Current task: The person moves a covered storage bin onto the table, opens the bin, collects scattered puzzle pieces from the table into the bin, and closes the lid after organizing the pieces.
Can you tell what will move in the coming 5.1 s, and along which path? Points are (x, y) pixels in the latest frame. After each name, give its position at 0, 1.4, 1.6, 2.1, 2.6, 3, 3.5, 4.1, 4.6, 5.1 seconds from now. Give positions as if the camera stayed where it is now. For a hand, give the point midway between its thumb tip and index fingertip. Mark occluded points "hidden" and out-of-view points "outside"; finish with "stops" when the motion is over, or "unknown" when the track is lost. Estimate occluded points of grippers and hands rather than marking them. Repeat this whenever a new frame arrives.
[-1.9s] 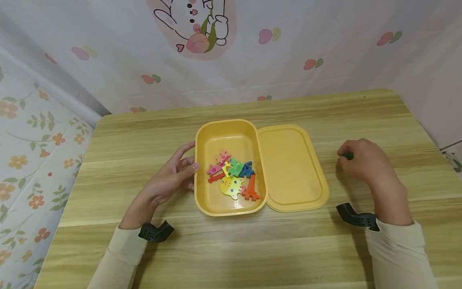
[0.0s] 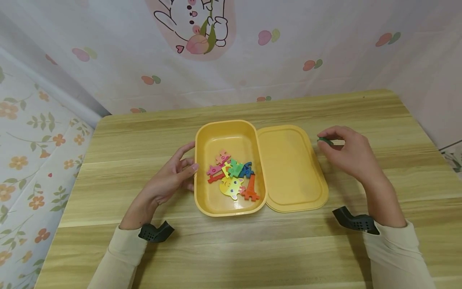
dark green puzzle piece: (326, 142) (289, 148) (286, 148) (276, 150) (267, 156) (261, 160) (250, 168) (245, 175) (246, 169) (246, 169)
right hand: (322, 140) (292, 147) (289, 147) (280, 150) (271, 156) (263, 160) (254, 172) (247, 181) (251, 170) (265, 159)

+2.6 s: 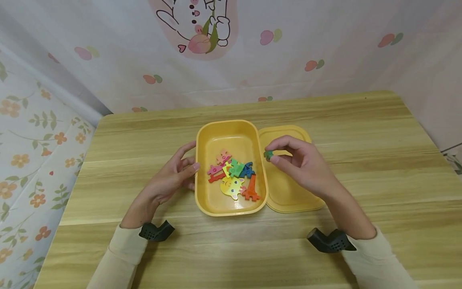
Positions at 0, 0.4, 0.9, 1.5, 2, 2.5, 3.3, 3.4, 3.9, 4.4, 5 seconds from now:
dark green puzzle piece: (269, 156) (262, 160) (251, 168) (246, 175) (247, 169) stops
right hand: (272, 156) (264, 161) (255, 172) (248, 181) (252, 170) (266, 159) (305, 142) (311, 141) (313, 149) (316, 149) (310, 149)

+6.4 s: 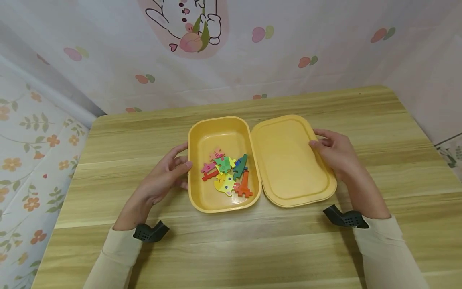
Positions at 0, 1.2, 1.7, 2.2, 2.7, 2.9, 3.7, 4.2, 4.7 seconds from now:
yellow plastic bin lid: (292, 161) (269, 155) (247, 157) (232, 161) (224, 159) stops
left hand: (193, 153) (191, 151) (200, 160) (198, 160) (193, 158) (193, 157) (192, 154) (218, 146) (222, 137)
right hand: (313, 134) (295, 129) (276, 132) (260, 136) (250, 138) (251, 139) (251, 141) (231, 139) (233, 126)

